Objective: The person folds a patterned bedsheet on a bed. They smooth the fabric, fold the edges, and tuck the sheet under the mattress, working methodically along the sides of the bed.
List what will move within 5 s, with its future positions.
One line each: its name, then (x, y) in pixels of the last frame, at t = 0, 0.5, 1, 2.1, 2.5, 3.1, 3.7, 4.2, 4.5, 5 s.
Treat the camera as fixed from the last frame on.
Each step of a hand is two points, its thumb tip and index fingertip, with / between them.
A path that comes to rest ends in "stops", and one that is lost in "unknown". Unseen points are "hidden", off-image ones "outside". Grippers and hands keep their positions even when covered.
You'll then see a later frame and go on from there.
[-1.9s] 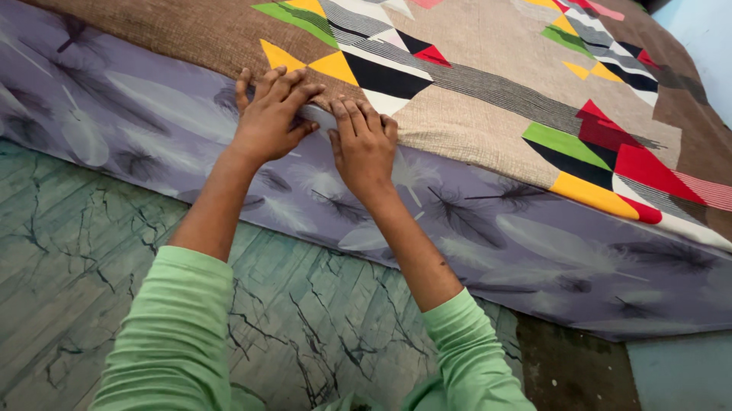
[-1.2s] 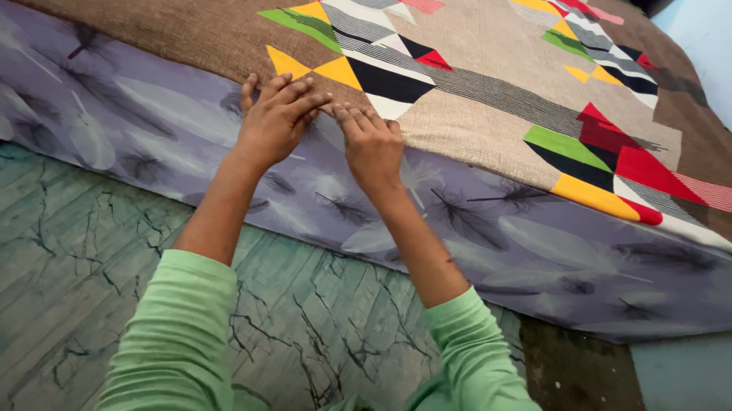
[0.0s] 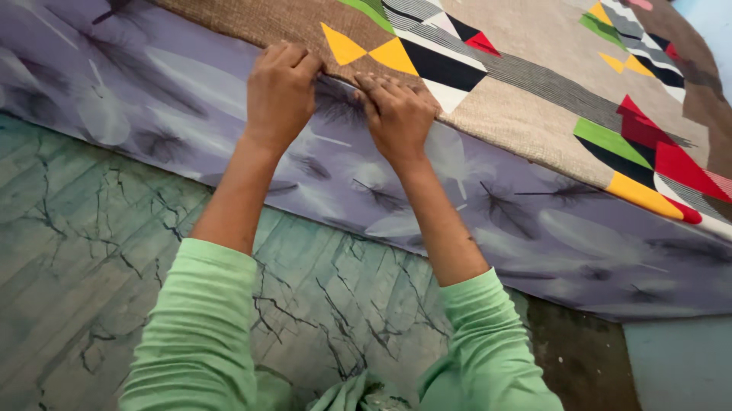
patterned bedsheet: (503, 80) (393, 30) outside outside outside outside outside outside outside outside
left hand: (310, 73)/(316, 68) (245, 44)/(254, 31) (191, 10)/outside outside outside outside outside outside unknown
right hand: (356, 92)/(359, 76) (269, 79)/(262, 11) (240, 43)/(241, 10) outside outside outside outside outside outside outside

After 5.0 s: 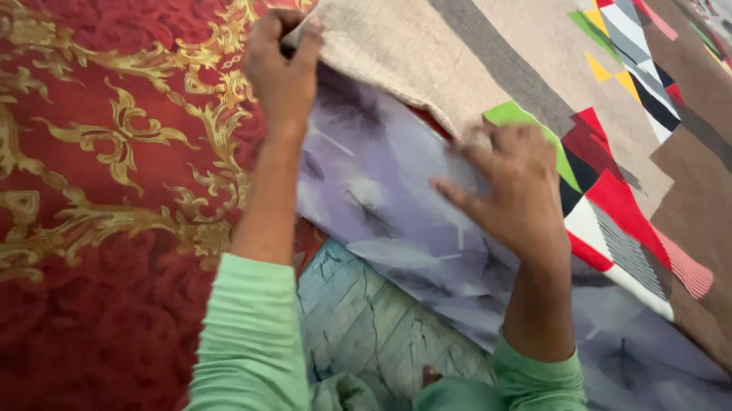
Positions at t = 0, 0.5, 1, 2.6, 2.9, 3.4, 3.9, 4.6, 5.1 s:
patterned bedsheet: (583, 120) (459, 89) outside outside outside outside outside outside outside
left hand: (314, 17)/(301, 21) (174, 53)/(154, 42) (321, 3)/outside unknown
right hand: (434, 179)/(451, 147) (314, 75)/(316, 21) (314, 10)/outside outside outside outside outside outside outside

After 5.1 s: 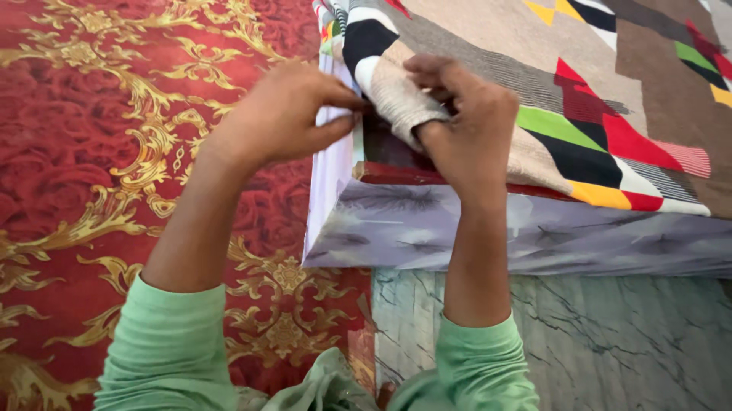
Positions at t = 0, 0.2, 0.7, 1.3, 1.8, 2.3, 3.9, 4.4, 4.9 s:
patterned bedsheet: (549, 91) (554, 101) (561, 104) (552, 100) (552, 97) (534, 95) outside outside outside
left hand: (354, 122)/(361, 110) (339, 117)/(344, 107) (376, 157)/(390, 144) (376, 193)/(365, 165) (338, 145)/(378, 105) (404, 122)/(409, 55) outside outside outside
right hand: (415, 103)/(412, 66) (402, 141)/(390, 101) (432, 121)/(425, 82) (369, 220)/(376, 115) (385, 245)/(368, 147) (384, 167)/(398, 91) outside unknown

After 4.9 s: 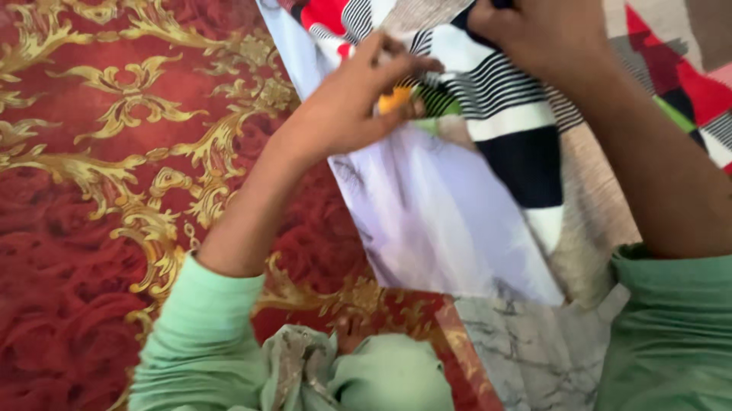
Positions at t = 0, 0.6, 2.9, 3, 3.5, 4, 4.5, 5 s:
patterned bedsheet: (549, 126) (573, 62) (655, 213) (668, 211) (675, 206) (692, 156) (613, 119) (618, 185)
left hand: (415, 110)/(436, 66) (492, 15)/(469, 4) (487, 109)/(507, 70) unknown
right hand: (496, 4)/outside outside (557, 223)/(641, 177) (546, 215)/(632, 159) (553, 214)/(624, 165) (547, 205)/(656, 144) (514, 210)/(605, 159) (509, 196)/(601, 148)

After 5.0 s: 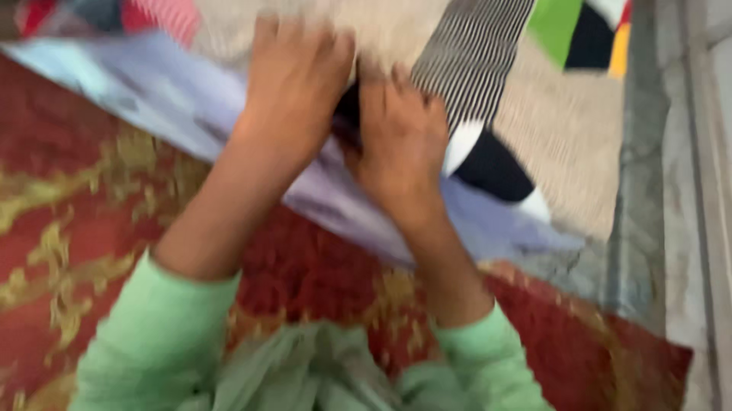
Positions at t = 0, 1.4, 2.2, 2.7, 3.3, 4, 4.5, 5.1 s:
patterned bedsheet: (423, 69) (256, 103) (256, 103) (256, 103) (305, 103) (263, 85) (278, 72) (283, 73)
left hand: (327, 72)/(336, 52) (282, 196)/(286, 144) (256, 233)/(274, 171) (206, 213)/(239, 177) (307, 137)/(309, 102) (318, 162)/(322, 82) (302, 197)/(330, 159) (350, 174)/(350, 139)
right hand: (341, 140)/(371, 57) (321, 201)/(363, 155) (296, 283)/(344, 230) (270, 287)/(320, 234) (343, 185)/(379, 147) (338, 152)/(358, 110) (371, 108)/(382, 92) (390, 88)/(395, 91)

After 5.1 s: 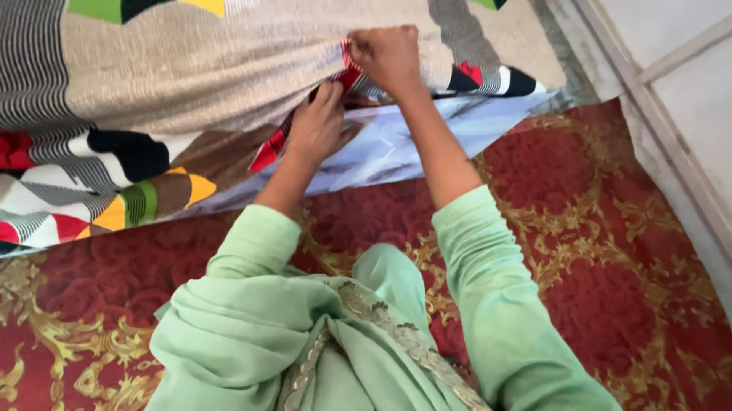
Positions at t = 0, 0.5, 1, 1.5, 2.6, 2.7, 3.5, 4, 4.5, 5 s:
patterned bedsheet: (252, 91) (240, 43) (238, 76) (255, 84) (244, 55) (247, 56) (239, 56) (247, 59) (250, 65) (263, 65)
left hand: (362, 130)/(341, 106) (344, 131)/(328, 96) (355, 152)/(347, 120) (370, 152)/(354, 108) (349, 139)/(347, 110) (350, 138)/(348, 111) (340, 128)/(334, 90) (338, 126)/(333, 69) (339, 128)/(326, 71) (337, 132)/(322, 75)
right hand: (353, 49)/(356, 48) (354, 73)/(362, 65) (364, 64)/(367, 60) (366, 103)/(371, 71) (358, 115)/(367, 85) (357, 114)/(366, 85) (331, 77)/(340, 48) (345, 96)/(351, 74) (353, 89)/(366, 65) (415, 85)/(425, 66)

